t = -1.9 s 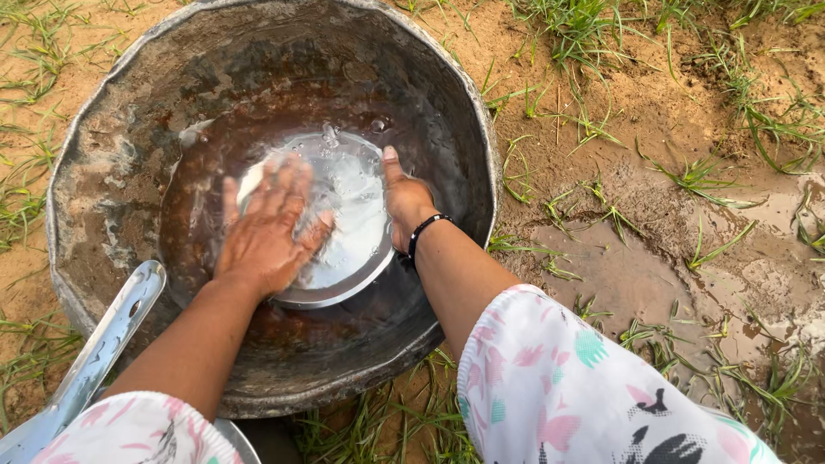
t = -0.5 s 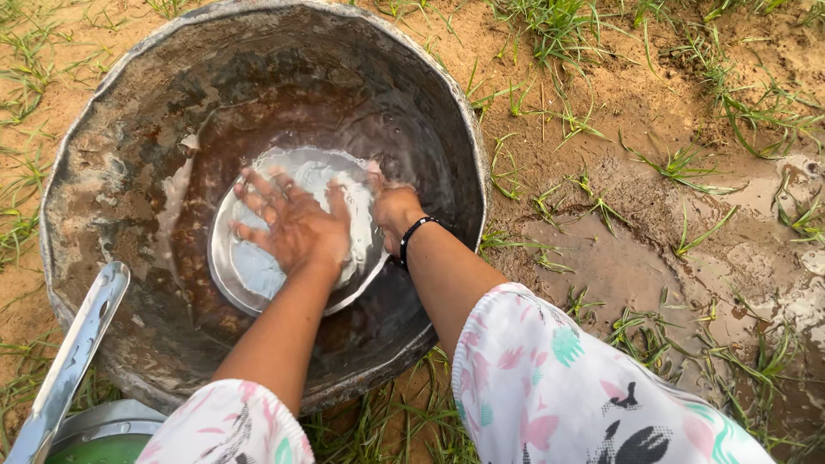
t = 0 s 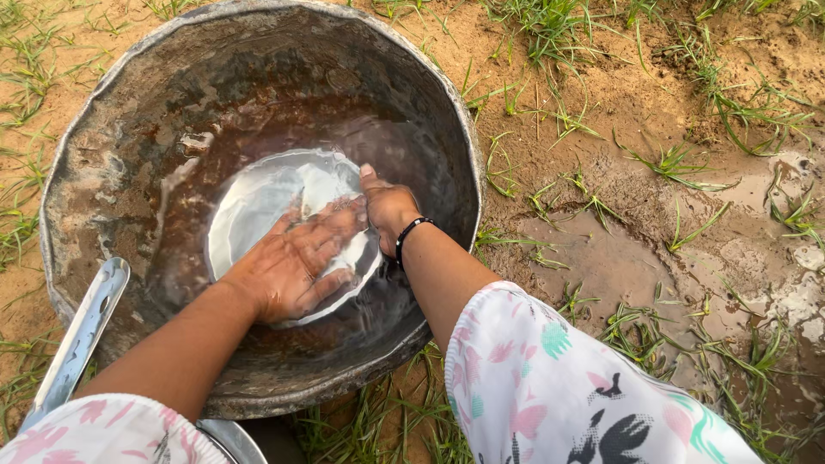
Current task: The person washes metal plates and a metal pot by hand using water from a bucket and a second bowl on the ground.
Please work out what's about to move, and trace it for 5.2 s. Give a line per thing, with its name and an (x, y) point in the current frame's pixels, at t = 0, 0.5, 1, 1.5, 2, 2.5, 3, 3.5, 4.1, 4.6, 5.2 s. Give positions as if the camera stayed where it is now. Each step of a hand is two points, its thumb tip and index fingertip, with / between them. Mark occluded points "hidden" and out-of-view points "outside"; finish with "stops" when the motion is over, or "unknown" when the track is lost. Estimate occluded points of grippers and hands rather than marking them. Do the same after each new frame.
round steel plate: (297, 236) (293, 242) (299, 242) (294, 241) (289, 241) (288, 233) (337, 114) (333, 177) (316, 173) (315, 174) (300, 183)
left hand: (348, 276)/(353, 226) (331, 219)/(283, 163) (354, 276)/(303, 295) (374, 227)/(351, 184) (367, 218)/(336, 166) (347, 280)/(357, 226) (298, 57)/(285, 112) (222, 173)/(263, 191) (163, 216)/(184, 185) (341, 145)/(353, 153) (364, 141)/(350, 115)
right hand: (365, 168)/(359, 194) (360, 170)/(355, 196) (367, 162)/(368, 193) (364, 170)/(364, 185) (365, 169)/(356, 192) (365, 164)/(359, 180) (389, 141)/(356, 161) (431, 106)/(380, 109) (389, 125)/(351, 130) (395, 120)/(346, 138) (388, 130)/(339, 148)

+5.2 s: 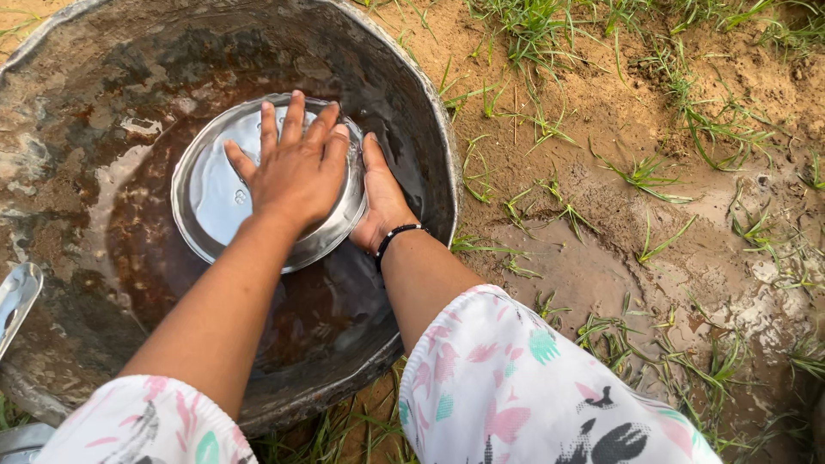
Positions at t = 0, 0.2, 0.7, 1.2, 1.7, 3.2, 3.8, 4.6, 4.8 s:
round steel plate: (271, 182) (278, 183) (273, 192) (252, 214) (252, 219) (286, 227) (210, 210) (211, 267) (182, 302)
left hand: (342, 142)/(329, 113) (302, 149)/(267, 102) (339, 214)/(300, 173) (327, 145)/(287, 110) (254, 192)/(170, 175) (156, 188)/(165, 206) outside (84, 252)/(244, 237) (106, 257)/(261, 243)
right hand: (369, 132)/(316, 147) (376, 133)/(325, 141) (368, 138)/(331, 145) (356, 149)/(323, 159) (343, 147)/(325, 160) (374, 139)/(356, 170) (381, 222)/(315, 182) (252, 378)/(47, 364) unknown

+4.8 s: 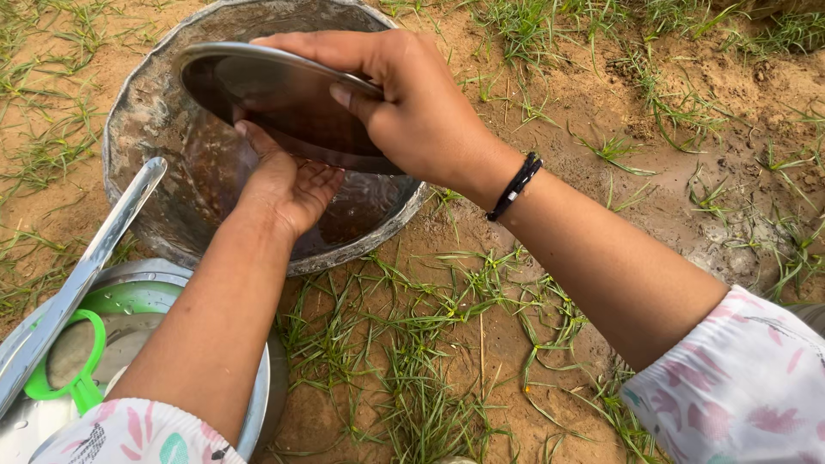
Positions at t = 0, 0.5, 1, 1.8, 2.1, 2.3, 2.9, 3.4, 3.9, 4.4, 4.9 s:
round steel plate: (297, 106) (282, 122) (286, 127) (294, 125) (293, 102) (266, 101) outside (62, 357) (170, 331) (181, 318) (186, 307)
bunch of patterned mug, green strainer and steel tumbler: (80, 389) (80, 389) (80, 389) (80, 389) (80, 389) (80, 389) (80, 389) (80, 389) (80, 389) (171, 348) (155, 350)
left hand: (241, 122)/(320, 141) (250, 124)/(324, 133) (255, 128)/(329, 136) (263, 124)/(325, 129) (267, 129)/(294, 135) (231, 134)/(250, 134) outside/(31, 308) (117, 422)/(31, 368) (181, 425)/(108, 368) (169, 412)/(105, 357) (147, 407)/(59, 364)
right hand: (335, 95)/(271, 46) (321, 124)/(250, 80) (317, 129)/(251, 86) (319, 128)/(251, 81) (340, 108)/(276, 38) (294, 79)/(267, 42) (94, 246)/outside (143, 265)/(72, 180) (225, 249)/(181, 177) (243, 237)/(204, 168) (256, 223)/(224, 153)

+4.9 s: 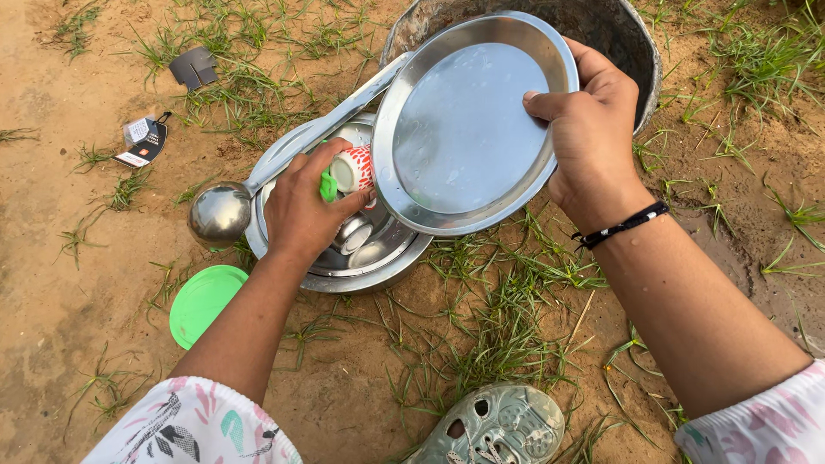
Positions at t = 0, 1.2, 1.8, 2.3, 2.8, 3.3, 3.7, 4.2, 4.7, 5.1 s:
round steel plate: (474, 124) (412, 158) (375, 220) (373, 215) (370, 214) (356, 210) stops
bunch of patterned mug, green strainer and steel tumbler: (343, 191) (341, 128) (364, 178) (359, 169) (362, 169) (337, 177) stops
left hand: (368, 201)/(343, 145) (362, 89)/(358, 79) (400, 187)/(373, 148) (388, 173)/(355, 150) (384, 178)/(358, 138) (416, 188)/(368, 114) (418, 181)/(382, 106) (460, 173)/(447, 92) (639, 148)/(690, 84) outside
right hand: (526, 98)/(536, 41) (472, 130)/(478, 84) (434, 194)/(438, 169) (438, 184)/(455, 164) (438, 184)/(460, 158) (426, 179)/(438, 156) (437, 197)/(425, 142) (474, 186)/(464, 121) (645, 181)/(678, 113) outside

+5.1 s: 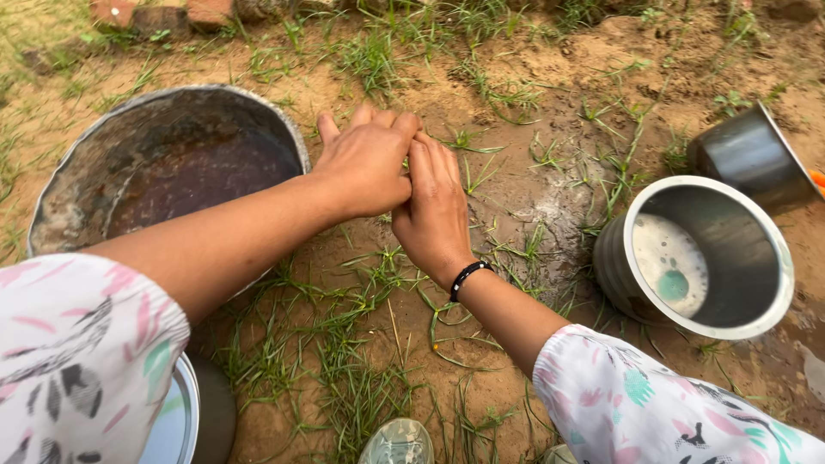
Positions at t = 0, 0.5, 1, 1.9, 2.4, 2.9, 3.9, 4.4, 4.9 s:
deep steel pot with flat rim: (696, 258) (696, 258) (665, 252) (435, 206) (438, 208) (441, 214) (434, 203) (445, 209) (441, 208)
left hand: (399, 179)/(410, 130) (584, 204)/(632, 157) (593, 253)/(627, 247) (364, 241)/(367, 232) (270, 214)/(262, 194) (217, 250)/(234, 244) (202, 244)/(216, 241) (320, 170)/(340, 190) (215, 219)/(235, 217)
right hand: (407, 190)/(407, 139) (601, 212)/(642, 166) (636, 284)/(629, 273) (397, 256)/(389, 246) (380, 257)/(387, 253) (390, 256)/(393, 253) (387, 247)/(366, 202) (364, 235)/(382, 189) (355, 222)/(373, 174)

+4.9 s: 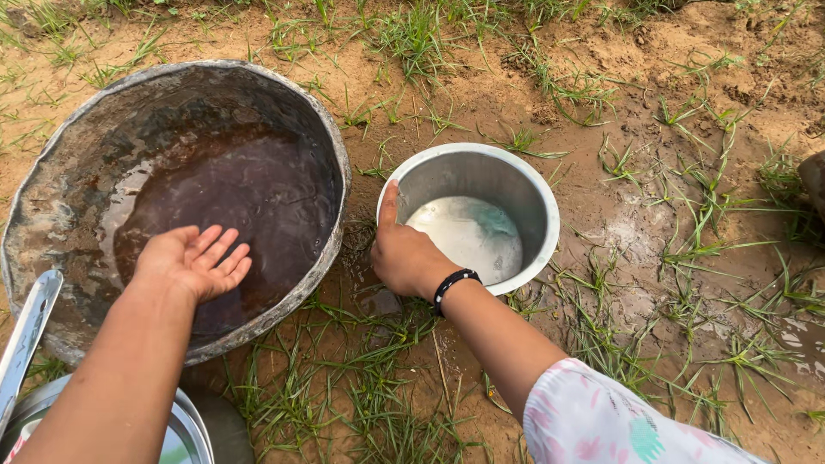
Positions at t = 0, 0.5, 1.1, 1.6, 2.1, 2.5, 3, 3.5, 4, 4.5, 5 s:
deep steel pot with flat rim: (467, 220) (458, 217) (461, 215) (467, 220) (479, 214) (487, 201) (457, 216) (441, 220) (454, 213) stops
left hand: (198, 230)/(224, 225) (303, 181)/(316, 198) (183, 245)/(207, 241) (299, 170)/(321, 184) (472, 285)/(460, 261) (522, 211)/(535, 194) (462, 277)/(448, 254) (464, 226)/(463, 225) (455, 182)/(457, 162) (483, 211)/(493, 201) (511, 258)/(511, 251)
right hand: (376, 249)/(402, 188) (372, 261)/(399, 215) (379, 270)/(397, 206) (402, 266)/(403, 209) (514, 228)/(491, 234) (479, 139)/(511, 100) (460, 143)/(445, 117) (478, 162)/(441, 131) (443, 143)/(436, 136) (449, 127)/(444, 138) (449, 124)/(441, 137)

